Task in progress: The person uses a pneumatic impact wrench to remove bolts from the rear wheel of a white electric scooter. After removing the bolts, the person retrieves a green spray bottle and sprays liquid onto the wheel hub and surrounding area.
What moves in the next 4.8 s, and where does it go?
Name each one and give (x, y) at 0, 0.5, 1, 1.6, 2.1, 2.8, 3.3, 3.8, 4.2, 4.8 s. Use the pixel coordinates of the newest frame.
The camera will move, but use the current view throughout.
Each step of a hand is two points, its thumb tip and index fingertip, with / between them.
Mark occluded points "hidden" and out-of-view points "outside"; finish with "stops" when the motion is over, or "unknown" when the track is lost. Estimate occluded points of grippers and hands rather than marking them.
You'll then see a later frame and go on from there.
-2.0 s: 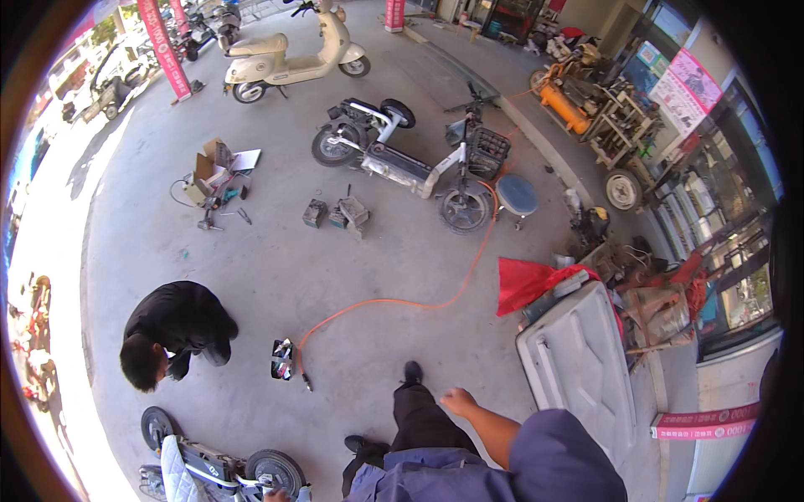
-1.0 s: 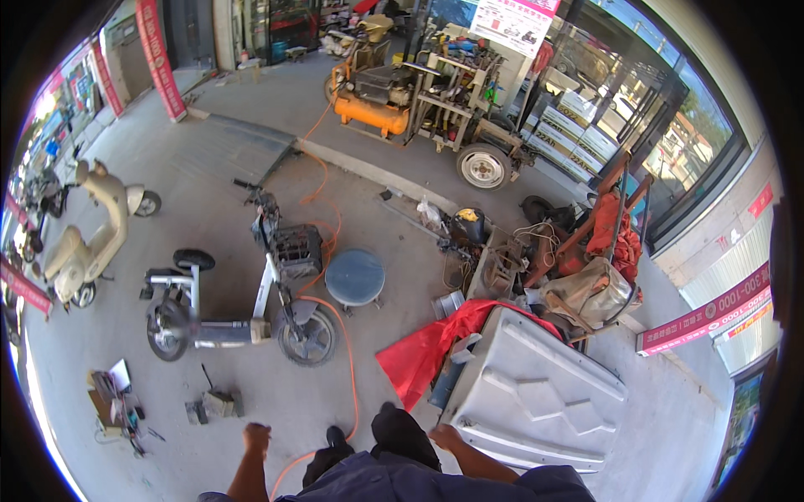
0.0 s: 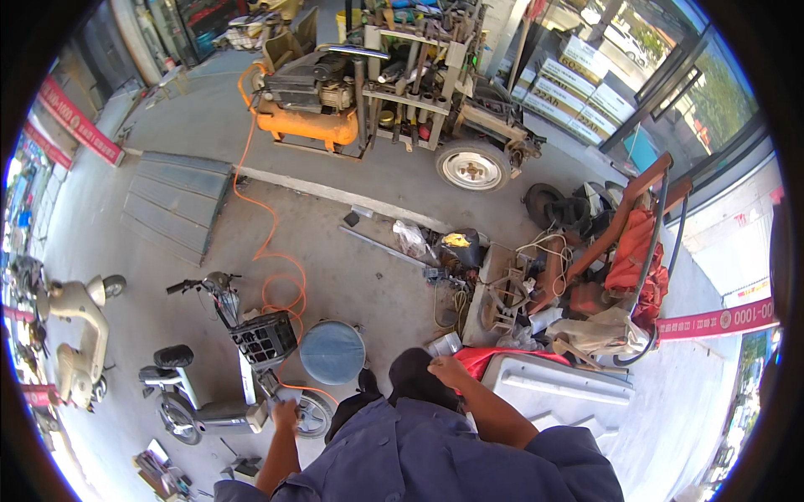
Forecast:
green pump spray bottle with blue head: (471, 60) (471, 60) (471, 60) (471, 60) (491, 69) (518, 82) (441, 115) (308, 195) (328, 380) outside
left hand: (290, 400)/(290, 404) (316, 312)/(316, 315) (307, 237)/(306, 240) (329, 205)/(328, 210) (417, 151)/(412, 164) (424, 156)/(422, 170) (364, 254)/(367, 264) (351, 307)/(354, 315) (354, 359)/(338, 391) outside
right hand: (429, 365)/(431, 364) (459, 287)/(462, 290) (469, 173)/(471, 179) (487, 64)/(489, 68) (485, 69)/(481, 74) (530, 77)/(533, 75) (479, 139)/(479, 136) (323, 195)/(312, 195) (312, 342)/(307, 363) outside

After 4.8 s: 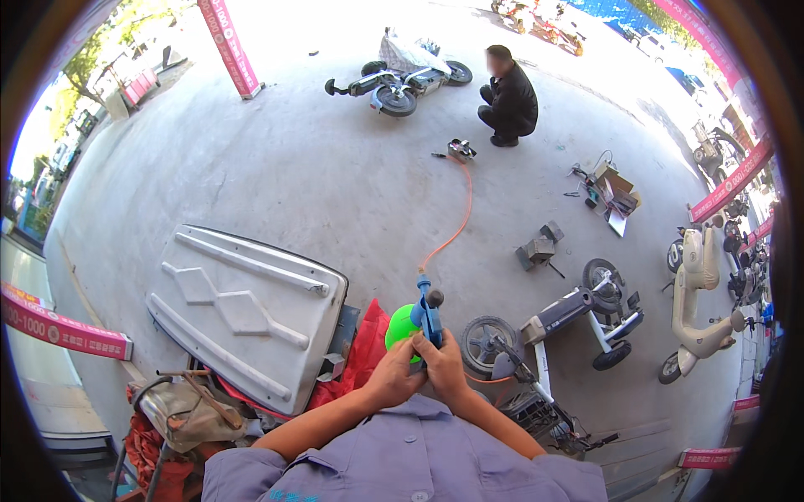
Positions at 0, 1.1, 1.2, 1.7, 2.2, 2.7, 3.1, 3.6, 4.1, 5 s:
green pump spray bottle with blue head: (410, 328) (439, 123) (431, 117) (405, 89) (403, 99) (395, 124) (389, 129) stops
left hand: (428, 368)/(426, 338) (376, 103)/(374, 105) (373, 103)/(370, 105) (377, 77)/(375, 80) (403, 87)/(401, 85) (396, 122)/(395, 121) (395, 122)/(392, 121) (404, 125)/(401, 125) stops
right hand: (418, 336)/(422, 333) (443, 119)/(445, 122) (436, 115)/(440, 119) (404, 89)/(411, 92) (405, 112)/(409, 113) (396, 133)/(400, 132) (395, 142)/(396, 142) stops

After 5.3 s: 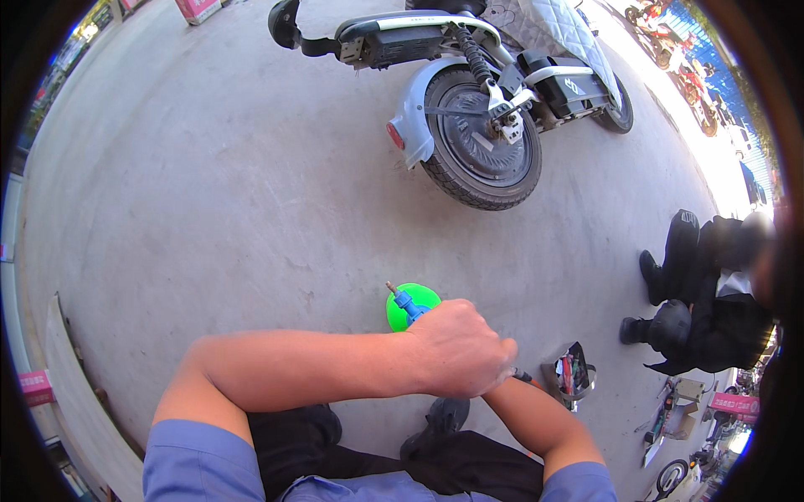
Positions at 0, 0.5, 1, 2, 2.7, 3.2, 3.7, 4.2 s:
green pump spray bottle with blue head: (412, 307) (407, 300) (392, 292) (440, 284) (457, 263) (476, 282) (462, 280) (452, 285)
left hand: (488, 364)/(468, 351) (485, 348)/(463, 334) (468, 330)/(444, 320) (345, 318)/(341, 311) (345, 354)/(343, 347) stops

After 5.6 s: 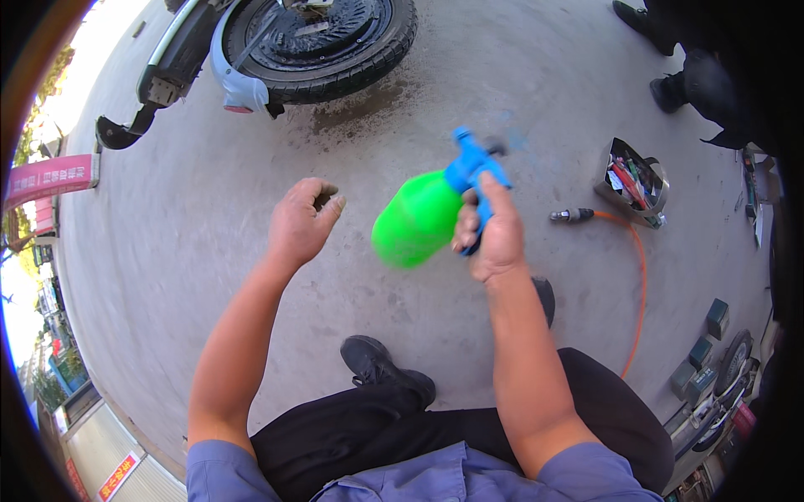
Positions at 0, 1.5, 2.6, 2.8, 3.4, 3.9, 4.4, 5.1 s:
green pump spray bottle with blue head: (427, 208) (408, 200) (424, 181) (413, 205) (420, 197) (437, 206) (432, 214) (397, 209)
left hand: (340, 203)/(332, 192) (279, 148)/(270, 130) (297, 177)/(289, 162) (301, 178)/(292, 163) (325, 178)/(316, 162) (365, 125)/(357, 105) (325, 124)/(314, 113) (386, 201)/(365, 204)
right hand: (507, 174)/(484, 197) (465, 146)/(435, 180) (485, 135)/(456, 163) (463, 146)/(440, 177) (477, 136)/(447, 172) (501, 169)/(458, 202) (465, 187)/(445, 215) (359, 257)/(379, 240)

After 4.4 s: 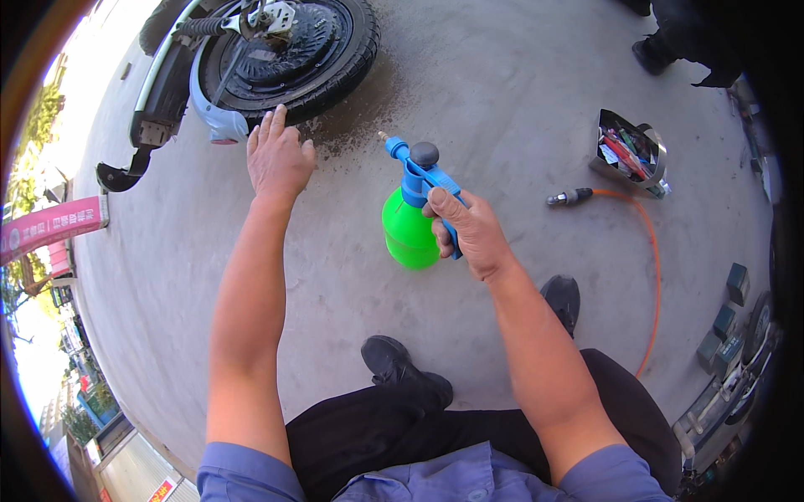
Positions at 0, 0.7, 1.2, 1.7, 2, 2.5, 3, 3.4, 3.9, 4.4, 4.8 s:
green pump spray bottle with blue head: (413, 217) (378, 218) (344, 229) (361, 224) (364, 222) (355, 221) (351, 225) (366, 223) (364, 223) (368, 230) (361, 222)
left hand: (307, 143)/(295, 134) (363, 212)/(344, 217) (301, 222)/(268, 253) (334, 206)/(314, 224) (341, 223)/(314, 243) (344, 230)/(315, 253) (339, 231)/(308, 252) (366, 220)/(335, 232) (364, 213)/(333, 228) (361, 205)/(336, 221) (355, 226)/(317, 243)
right hand: (439, 186)/(429, 216) (349, 268)/(369, 250) (345, 274)/(368, 262) (344, 271)/(368, 259) (358, 278)/(375, 264) (363, 280)/(379, 265) (355, 278)/(376, 266) (357, 277)/(364, 259) (351, 276)/(366, 263) (347, 276)/(361, 263) (357, 273)/(363, 256)

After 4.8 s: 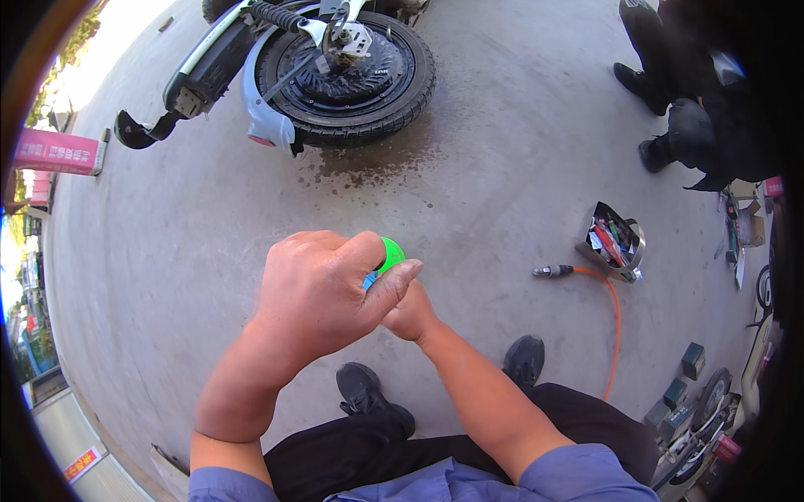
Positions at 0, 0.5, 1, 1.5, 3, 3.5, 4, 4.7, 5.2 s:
green pump spray bottle with blue head: (387, 260) (378, 256) (390, 256) (452, 209) (445, 228) (453, 232) (447, 236) (382, 265) (414, 247)
left hand: (403, 268)/(365, 273) (371, 239)/(361, 228) (349, 356)/(347, 354) (340, 349)/(340, 351) (368, 337)/(366, 336) (380, 184)/(374, 166) (355, 180)/(343, 173) (334, 331)/(332, 310) (339, 324)/(336, 303)
right hand: (362, 302)/(368, 287) (369, 284)/(383, 276) (445, 213)/(419, 244) (501, 162)/(477, 187) (483, 186)/(468, 210) (472, 215)/(471, 229) (459, 223)/(456, 234) (393, 242)/(390, 259) (444, 207)/(426, 233)

